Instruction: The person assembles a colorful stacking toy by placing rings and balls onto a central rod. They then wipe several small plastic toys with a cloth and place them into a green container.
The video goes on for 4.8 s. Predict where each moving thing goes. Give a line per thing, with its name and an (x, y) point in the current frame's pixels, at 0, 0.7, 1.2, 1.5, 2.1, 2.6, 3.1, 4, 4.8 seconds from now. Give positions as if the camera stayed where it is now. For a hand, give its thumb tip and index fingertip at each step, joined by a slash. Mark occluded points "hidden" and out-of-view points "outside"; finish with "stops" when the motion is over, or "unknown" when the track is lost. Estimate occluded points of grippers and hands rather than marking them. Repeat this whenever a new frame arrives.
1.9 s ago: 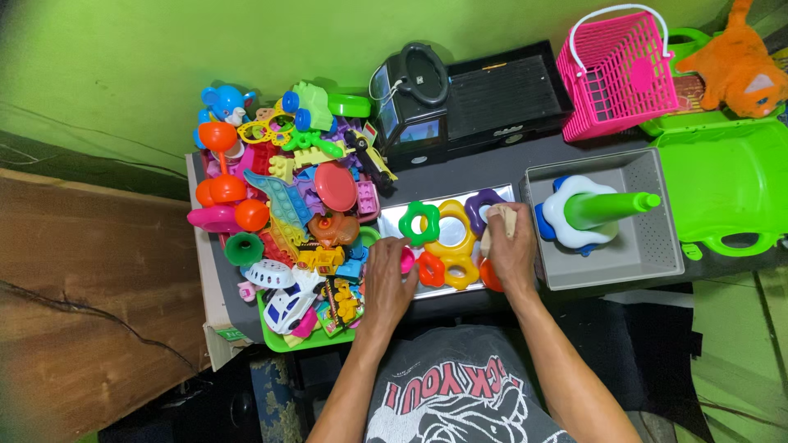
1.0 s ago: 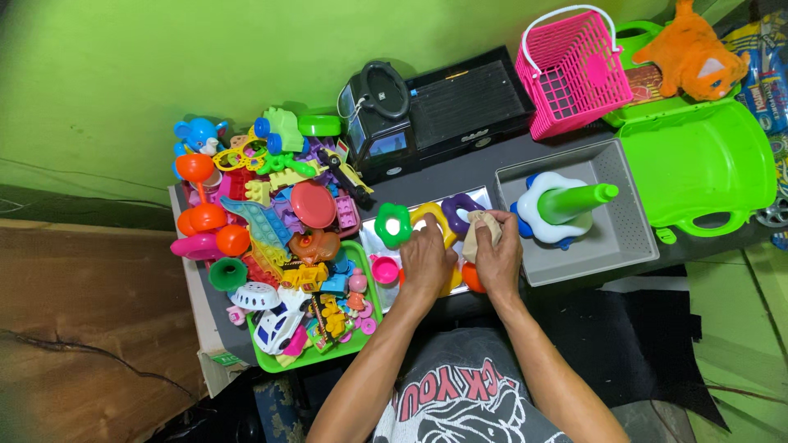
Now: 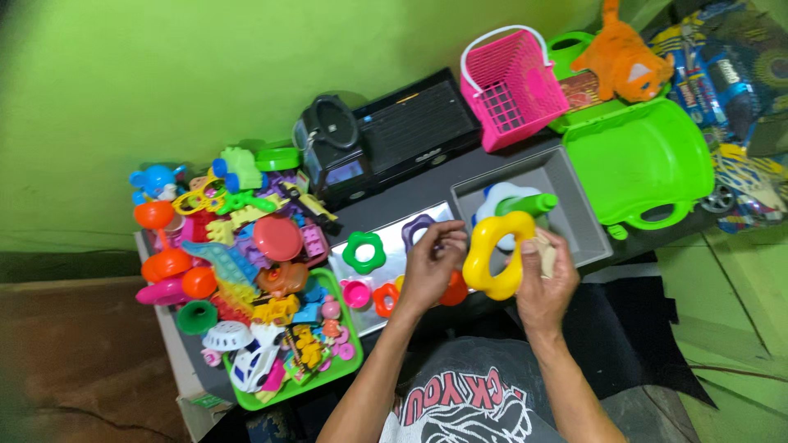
green stacking rod with blue and white rings: (508, 207) (526, 201) (444, 202) (440, 234) (454, 239) (427, 211) (383, 216) (411, 204) (414, 178)
large yellow flower ring: (500, 255) (623, 188) (526, 172) (509, 185) (551, 210) (547, 151) (500, 124) (412, 204) (408, 182)
beige cloth: (544, 252) (649, 182) (563, 169) (537, 161) (533, 196) (531, 223) stops
left hand: (460, 248)/(462, 224) (534, 203)/(513, 182) (418, 203)/(439, 175) (427, 210)/(442, 188) (441, 214)/(455, 215) (400, 215)/(412, 202) (364, 225)/(347, 226) (398, 243)/(351, 223) (417, 230)/(357, 214)
right hand: (525, 244)/(526, 230) (657, 167)/(643, 149) (565, 153)/(547, 138) (533, 160)/(516, 147) (532, 194)/(539, 173) (543, 150)/(533, 159) (539, 125)/(516, 121) (426, 190)/(426, 183) (427, 195)/(433, 154)

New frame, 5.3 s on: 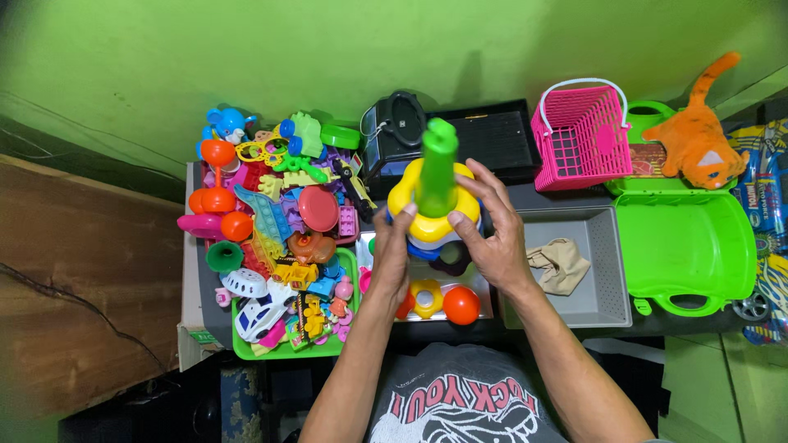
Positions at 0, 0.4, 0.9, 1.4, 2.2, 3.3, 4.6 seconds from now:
green stacking rod with blue and white rings: (435, 194) (395, 192) (367, 199) (373, 198) (367, 203) (379, 221) (384, 235)
large yellow flower ring: (433, 202) (396, 196) (377, 202) (370, 203) (356, 203) (374, 225) (384, 238)
purple flower ring: (451, 256) (451, 256) (446, 247) (465, 227) (478, 209) (394, 214) (458, 249)
left hand: (410, 208)/(398, 200) (375, 211)/(371, 190) (342, 214)/(373, 198) (357, 215)/(326, 203) (373, 224)/(296, 203) (380, 238)/(340, 220) (352, 239)/(369, 233)
right hand: (451, 216)/(458, 178) (463, 219)/(471, 197) (445, 279)/(445, 259) (493, 240)/(480, 224) (503, 228)/(495, 211) (397, 239)/(443, 210) (439, 266)/(473, 229)

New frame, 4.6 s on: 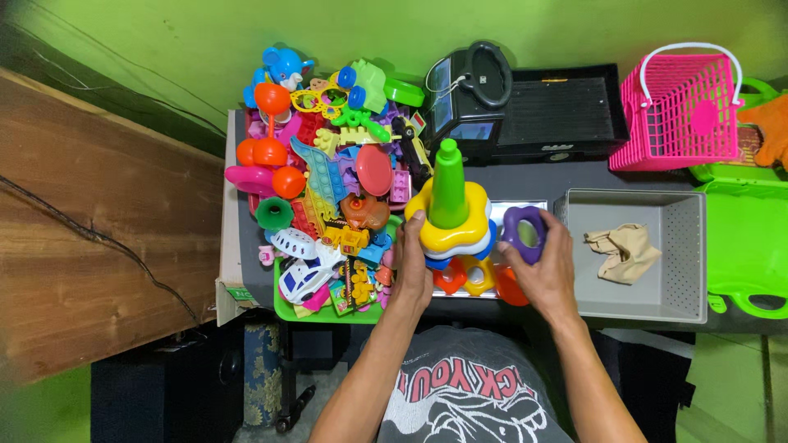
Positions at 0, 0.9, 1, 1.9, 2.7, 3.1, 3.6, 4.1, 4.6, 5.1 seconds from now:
green stacking rod with blue and white rings: (449, 212) (460, 208) (466, 211) (557, 214) (572, 212) (540, 218) (536, 213) (515, 211) (499, 209) (489, 220)
large yellow flower ring: (448, 215) (461, 213) (466, 216) (552, 215) (568, 213) (536, 217) (539, 211) (519, 210) (505, 210) (494, 220)
green flower ring: (447, 221) (447, 221) (447, 221) (447, 221) (441, 227) (442, 222) (440, 195) (425, 201) (467, 206) (451, 216)
left hand: (417, 214)/(429, 208) (426, 210)/(448, 205) (431, 209)/(438, 203) (461, 240)/(453, 210) (440, 245)/(446, 225) (443, 243)/(447, 226) (440, 225)/(437, 202) (440, 230)/(425, 208) (463, 247)/(465, 217) (473, 241)/(429, 192)
right hand: (502, 249)/(542, 214) (511, 234)/(508, 212) (518, 228)/(505, 211) (588, 218)/(558, 206) (609, 222)/(581, 206) (573, 224)/(558, 210) (561, 215)/(583, 207) (527, 211)/(566, 197) (511, 212)/(547, 197) (500, 221)/(528, 205)

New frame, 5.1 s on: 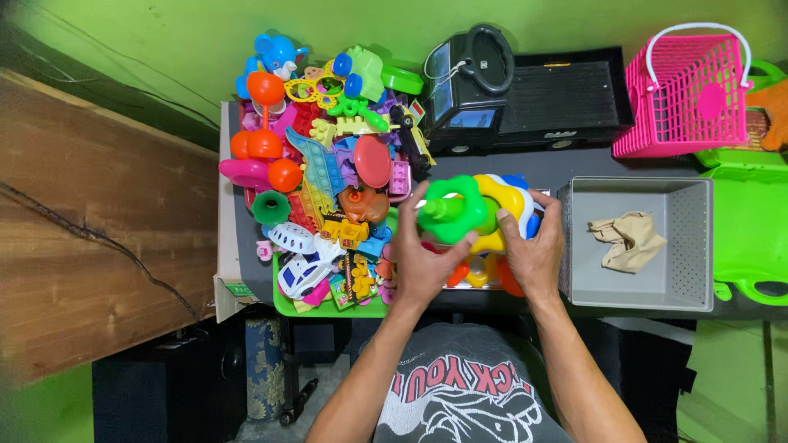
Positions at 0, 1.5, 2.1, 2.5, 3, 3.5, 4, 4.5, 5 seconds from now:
green stacking rod with blue and white rings: (490, 213) (491, 188) stops
large yellow flower ring: (495, 213) (492, 190) stops
green flower ring: (451, 209) (426, 213) stops
large pink flower ring: (246, 174) (246, 174) (246, 174) (246, 174) (246, 174) (250, 172) (235, 178) (250, 164) (376, 202)
beige cloth: (629, 241) (629, 241) (600, 236) (567, 246) (299, 239) (264, 163) (277, 169) (272, 143) (410, 156)
left hand: (473, 236)/(427, 185) (475, 245)/(461, 205) (485, 231)/(457, 200) (501, 255)/(484, 210) (281, 217)/(278, 189) (233, 175)/(222, 152) (213, 177)/(213, 153) (224, 165)/(215, 148) (332, 183)/(359, 191)
right hand: (501, 213)/(530, 196) (559, 221)/(575, 199) (615, 239)/(612, 226) (587, 251)/(587, 239) (302, 209)/(305, 193) (266, 160)/(273, 139) (284, 167)/(291, 152) (274, 144)/(281, 126) (421, 152)/(400, 146)

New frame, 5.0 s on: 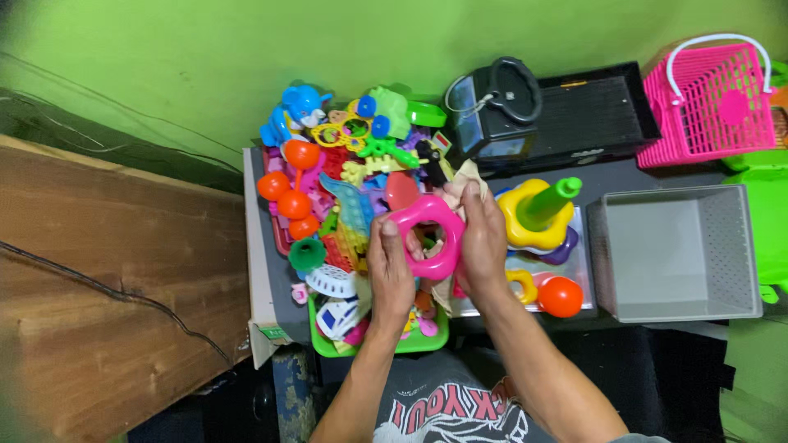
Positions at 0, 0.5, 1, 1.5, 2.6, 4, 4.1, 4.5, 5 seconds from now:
large pink flower ring: (424, 236) (535, 280) (606, 288) (604, 234) (618, 233) (587, 238) (595, 239) (564, 270) (583, 276)
beige cloth: (461, 191) (569, 214) (738, 248) (703, 250) (710, 233) (686, 228) (694, 215) (629, 277) (621, 281)
left hand: (388, 225)/(411, 228) (519, 264)/(527, 238) (605, 275)/(615, 252) (582, 231)/(633, 202) (627, 253)/(607, 223) (566, 252)/(564, 226) (574, 255)/(565, 228) (572, 255)/(577, 225) (621, 270)/(579, 231)
right hand: (472, 186)/(447, 181) (585, 195)/(547, 228) (787, 195)/(772, 171) (681, 272)/(672, 236) (675, 232)/(687, 204) (678, 233)/(665, 208) (680, 225)/(661, 203) (606, 278)/(606, 257) (614, 265)/(591, 254)

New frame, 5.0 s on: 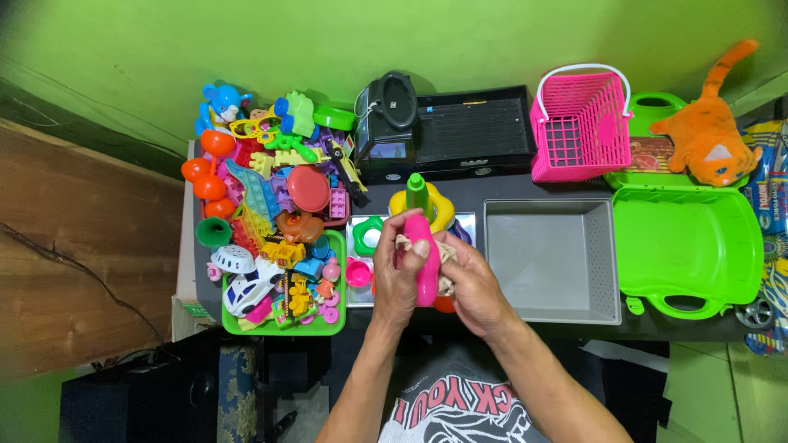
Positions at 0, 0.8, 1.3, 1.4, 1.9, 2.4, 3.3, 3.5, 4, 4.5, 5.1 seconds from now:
green stacking rod with blue and white rings: (420, 207) (420, 207) (420, 207) (420, 207) (420, 207) (420, 207) (418, 203) (415, 199) (416, 201) (427, 218) (440, 217)
large yellow flower ring: (421, 209) (421, 209) (421, 209) (421, 209) (421, 209) (421, 209) (414, 213) (411, 210) (415, 214) (424, 230) (427, 226)
purple flower ring: (457, 234) (457, 234) (457, 234) (457, 234) (457, 234) (457, 234) (444, 239) (442, 238) (447, 255) (496, 152) (457, 196)
large pink flower ring: (421, 260) (419, 187) (419, 203) (419, 206) (421, 209) (421, 209) (420, 200) (417, 197) (417, 200) (427, 218) (435, 223)
beige cloth: (441, 262) (471, 182) (461, 196) (461, 199) (525, 238) (526, 263) stops
left hand: (419, 246)/(416, 217) (427, 216)/(376, 172) (426, 224)/(387, 189) (426, 227)/(386, 193) (398, 240)/(381, 220) (424, 263)/(381, 221) (409, 244)/(392, 223) (402, 241)/(385, 227) (396, 243)/(388, 236) (403, 260)/(393, 249) (413, 259)/(399, 246)
right hand: (439, 249)/(423, 238) (455, 180)/(461, 171) (452, 197)/(457, 189) (453, 199)/(458, 191) (515, 226)/(527, 224) (470, 256)/(470, 249) (444, 267)/(447, 249) (440, 269)/(443, 247) (454, 276)/(455, 261) (502, 205)/(510, 179) (456, 230)/(487, 178)

